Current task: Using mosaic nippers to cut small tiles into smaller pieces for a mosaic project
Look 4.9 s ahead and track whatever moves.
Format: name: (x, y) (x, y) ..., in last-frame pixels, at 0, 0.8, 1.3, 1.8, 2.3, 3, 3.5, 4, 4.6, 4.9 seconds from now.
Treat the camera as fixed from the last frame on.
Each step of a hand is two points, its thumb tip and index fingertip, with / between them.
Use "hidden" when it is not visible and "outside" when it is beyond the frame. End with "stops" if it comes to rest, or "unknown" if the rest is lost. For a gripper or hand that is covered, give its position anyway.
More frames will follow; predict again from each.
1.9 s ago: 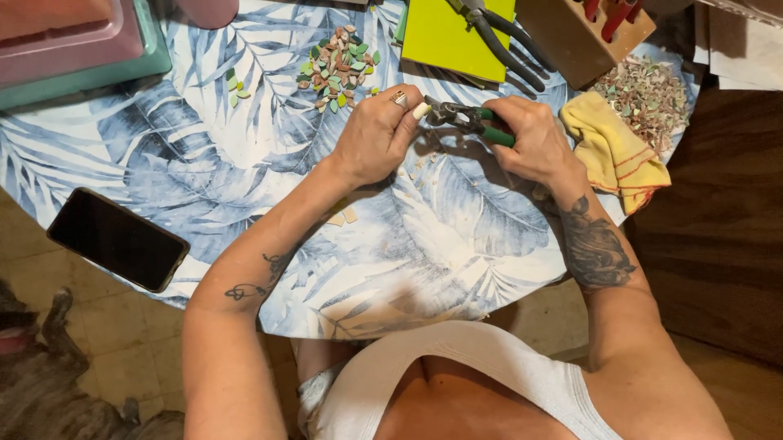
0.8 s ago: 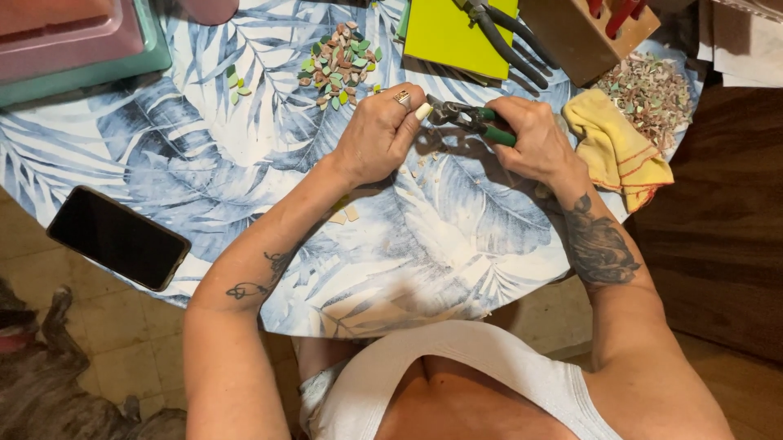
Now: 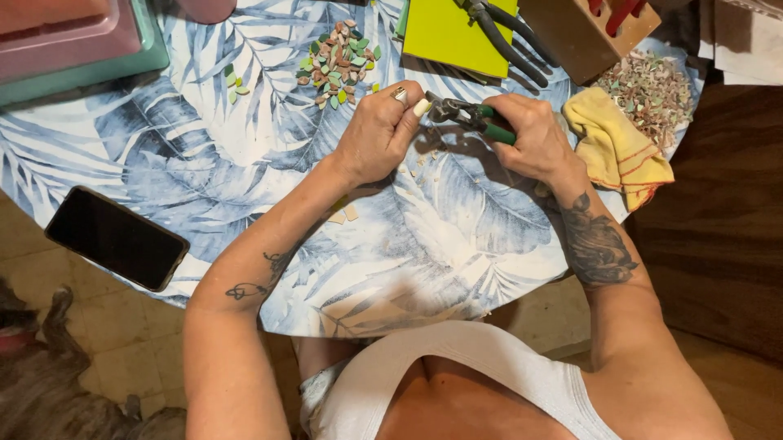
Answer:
green-handled mosaic nippers: (469, 115) (483, 90) (489, 87) (490, 85) (486, 86) (486, 87) (487, 86) (484, 86) (482, 99) (480, 100)
small lime-green leaf-shaped tile piece: (429, 105) (434, 109) (440, 107) (442, 107) hidden hidden (377, 101) (377, 101) hidden hidden
left hand: (419, 102)/(408, 121) (423, 106)/(421, 126) (426, 129)/(439, 125) (421, 136)/(441, 122) (423, 104)/(422, 120) (360, 95)/(353, 109) (348, 144)/(340, 137) (354, 193)/(357, 187) (428, 81)/(435, 72) (423, 76)/(430, 68)
right hand: (497, 135)/(485, 116) (493, 129)/(491, 112) (497, 132)/(491, 110) (496, 127)/(488, 105) (488, 113)/(492, 105) (489, 114)/(491, 105) (494, 120)/(494, 107) (486, 115)/(491, 100) (493, 118)/(497, 108) (500, 122)/(498, 108)

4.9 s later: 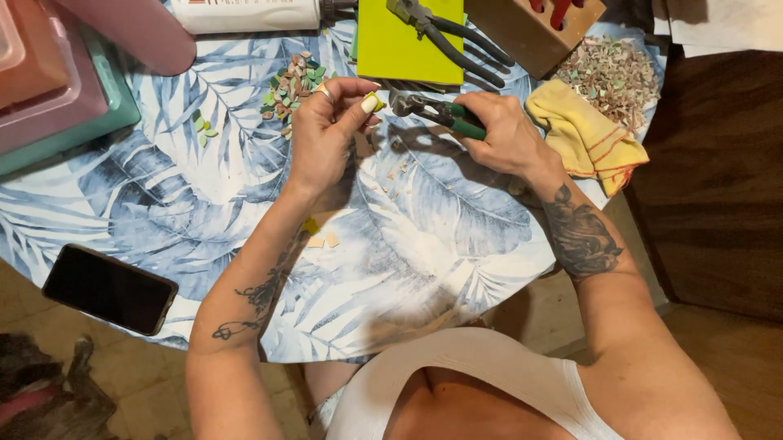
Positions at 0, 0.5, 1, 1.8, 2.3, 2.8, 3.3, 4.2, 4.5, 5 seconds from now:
green-handled mosaic nippers: (437, 111) (439, 107) (434, 112) (430, 117) (434, 121) (433, 122) (430, 125) stops
small lime-green tile piece: (376, 103) (374, 102) (371, 96) (381, 105) (380, 116) (380, 117) (377, 120) (375, 121) (376, 122) (379, 126)
left hand: (369, 100)/(375, 90) (376, 107)/(367, 71) (369, 104)/(363, 95) (377, 109)/(372, 104) (372, 109)/(370, 118) (373, 113)/(369, 129) (369, 115)/(367, 132) (366, 116)/(365, 133) (368, 116)/(364, 135) (364, 129)/(360, 130)
right hand: (460, 129)/(456, 116) (462, 127)/(457, 113) (457, 128)/(454, 120) (454, 133)/(446, 114) (460, 132)/(454, 123) (461, 133)/(459, 128) (459, 136)/(453, 132) (455, 136)/(440, 116) stops

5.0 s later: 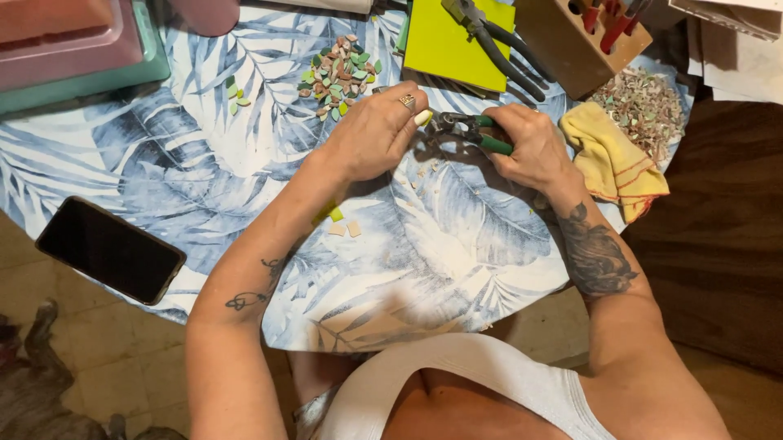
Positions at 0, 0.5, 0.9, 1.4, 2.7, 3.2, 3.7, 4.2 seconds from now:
green-handled mosaic nippers: (469, 127) (471, 126) (476, 127) (469, 126) (479, 108) (479, 112) (464, 128) (459, 135)
left hand: (413, 119)/(409, 120) (426, 111)/(418, 119) (424, 112)/(424, 126) (421, 118)/(418, 122) (414, 102)/(414, 120) (422, 97)/(429, 100) (424, 111)/(423, 91) (424, 120)/(428, 109)

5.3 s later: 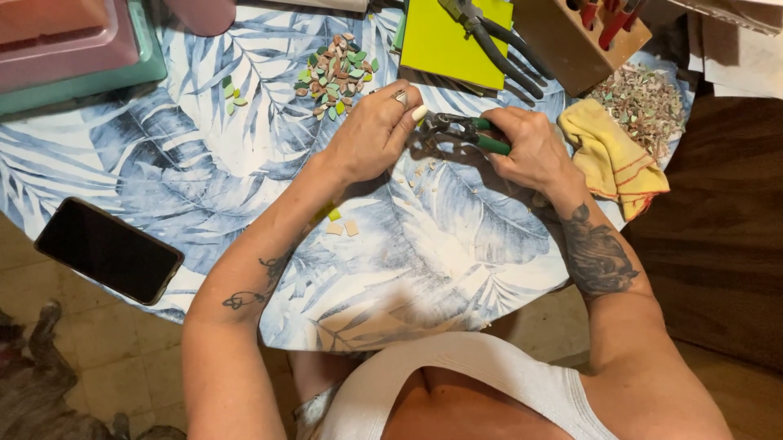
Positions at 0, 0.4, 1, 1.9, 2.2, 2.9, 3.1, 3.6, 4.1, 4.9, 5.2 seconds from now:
left hand: (419, 109)/(409, 121) (419, 107)/(409, 126) (419, 111)/(407, 130) (420, 111)/(409, 125) (414, 106)/(409, 121) (408, 120)/(403, 117) (409, 119)/(405, 117) (415, 117)/(410, 118) (417, 114)/(409, 132) (411, 122)/(409, 119) (421, 111)/(409, 131)
right hand: (487, 136)/(482, 128) (493, 139)/(487, 130) (494, 138)/(488, 133) (497, 136)/(498, 137) (487, 139)/(479, 121) (486, 146)/(476, 115) (484, 146)/(475, 117) (488, 137)/(479, 123) (494, 144)/(484, 129) stops

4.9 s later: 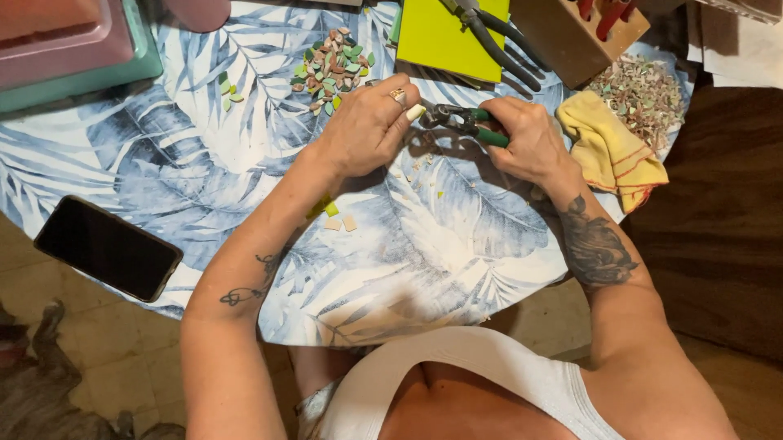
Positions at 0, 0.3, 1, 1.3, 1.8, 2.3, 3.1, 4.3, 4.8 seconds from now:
left hand: (408, 115)/(406, 112) (418, 103)/(406, 124) (405, 109)/(404, 113) (403, 113)/(402, 115) (401, 118)/(402, 116) (401, 117)/(402, 118) (412, 104)/(401, 120) (409, 100)/(401, 115) (408, 98)/(406, 119)

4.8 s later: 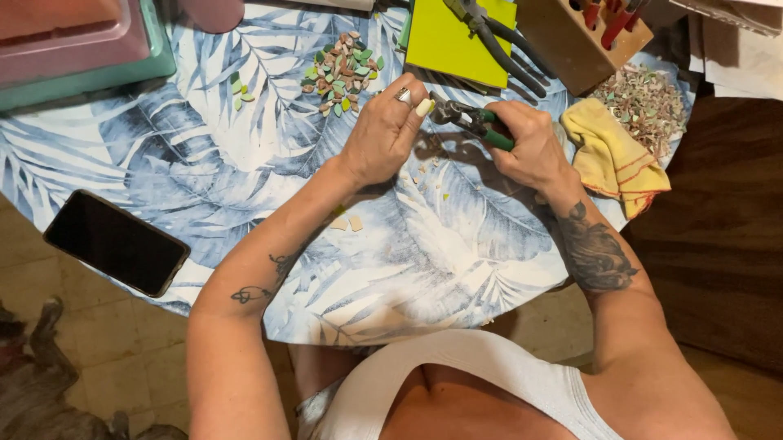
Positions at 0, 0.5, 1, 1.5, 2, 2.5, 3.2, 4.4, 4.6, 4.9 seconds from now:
left hand: (420, 100)/(416, 121) (416, 112)/(413, 118) (419, 108)/(412, 123) (423, 107)/(410, 124) (426, 105)/(412, 121) (424, 104)/(409, 123) (421, 104)/(406, 129) stops
right hand: (492, 136)/(485, 117) (491, 139)/(483, 115) (493, 138)/(482, 118) (491, 133)/(484, 121) (498, 134)/(488, 121) (489, 139)/(483, 121) (493, 143)/(483, 130) (482, 145)/(478, 121) (491, 141)/(485, 135) (492, 138)/(485, 120)

